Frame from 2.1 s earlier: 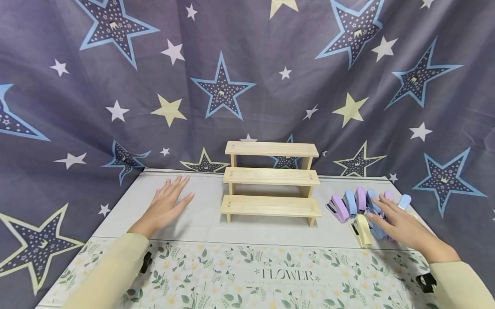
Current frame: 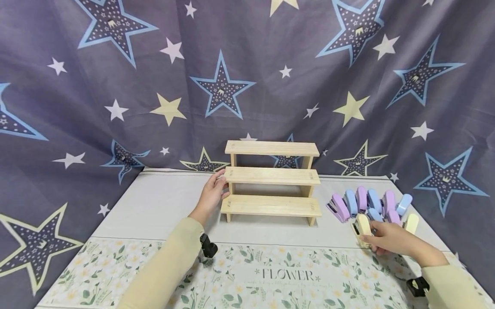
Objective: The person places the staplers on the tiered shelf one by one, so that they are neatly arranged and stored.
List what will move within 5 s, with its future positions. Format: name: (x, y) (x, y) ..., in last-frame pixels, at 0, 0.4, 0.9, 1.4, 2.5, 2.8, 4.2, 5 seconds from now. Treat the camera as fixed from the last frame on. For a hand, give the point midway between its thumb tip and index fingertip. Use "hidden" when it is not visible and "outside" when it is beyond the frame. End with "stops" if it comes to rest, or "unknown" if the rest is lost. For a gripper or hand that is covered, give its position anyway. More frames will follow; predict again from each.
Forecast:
pale yellow stapler: (363, 230) (363, 229) (362, 221) (354, 207) (292, 166) (277, 155) (251, 139) (251, 137)
right hand: (357, 236) (358, 235) (356, 226) (349, 213) (287, 174) (272, 162) (246, 144) (247, 143)

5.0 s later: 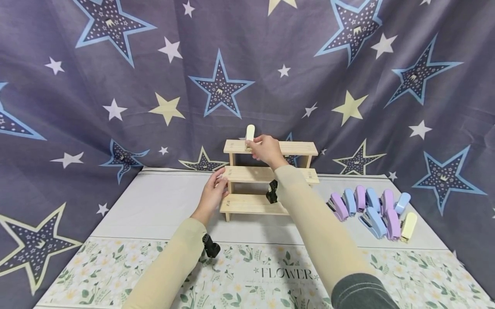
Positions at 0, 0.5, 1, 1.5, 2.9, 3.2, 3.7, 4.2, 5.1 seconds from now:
purple stapler: (338, 206) (338, 206) (338, 206) (338, 206) (338, 206) (338, 206) (338, 206) (339, 207) (335, 173)
right hand: (246, 142) (246, 141) (257, 148) (284, 159) (335, 196) (335, 203) (334, 211) (333, 213) (329, 179)

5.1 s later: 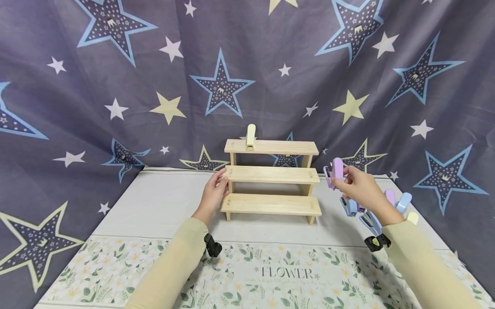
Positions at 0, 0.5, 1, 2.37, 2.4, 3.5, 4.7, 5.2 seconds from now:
purple stapler: (336, 173) (307, 157) (282, 144) (272, 136) stops
right hand: (330, 178) (302, 164) (277, 150) (265, 142) (265, 142) (278, 148) (352, 193) (370, 208)

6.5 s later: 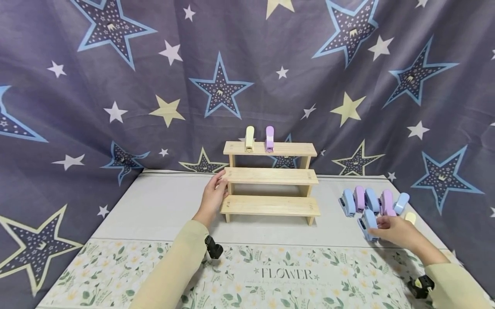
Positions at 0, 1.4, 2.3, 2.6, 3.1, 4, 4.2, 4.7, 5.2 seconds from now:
blue stapler: (368, 225) (346, 185) (301, 144) (295, 141) stops
right hand: (367, 224) (341, 190) (297, 148) (290, 144) (288, 142) (313, 152) (324, 159) (342, 181) (345, 194)

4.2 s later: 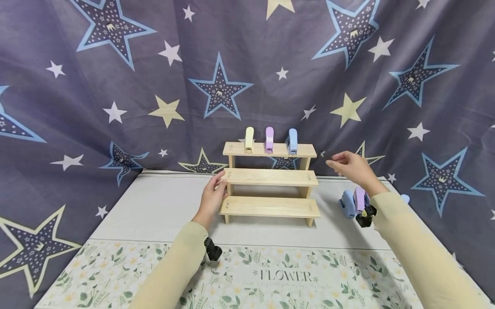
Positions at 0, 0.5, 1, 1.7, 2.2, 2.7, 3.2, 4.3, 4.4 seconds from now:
blue stapler: (347, 203) (347, 203) (347, 203) (346, 205) (346, 205) (349, 195) (338, 176) (258, 171) (252, 170)
right hand: (324, 160) (342, 182) (345, 195) (342, 205) (341, 206) (343, 193) (333, 177) (254, 172) (248, 171)

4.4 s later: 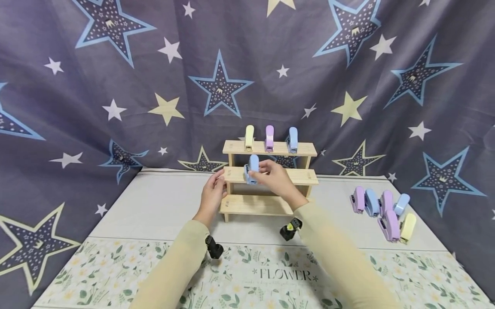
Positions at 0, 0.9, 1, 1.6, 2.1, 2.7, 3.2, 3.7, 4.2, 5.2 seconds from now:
blue stapler: (252, 168) (235, 167) stops
purple stapler: (358, 199) (358, 199) (358, 199) (358, 199) (358, 199) (358, 199) (358, 199) (358, 200) (355, 198) (351, 192)
right hand: (248, 169) (230, 168) (230, 167) (230, 166) (249, 172) (307, 177) (347, 183) (354, 189) (351, 193) (344, 192)

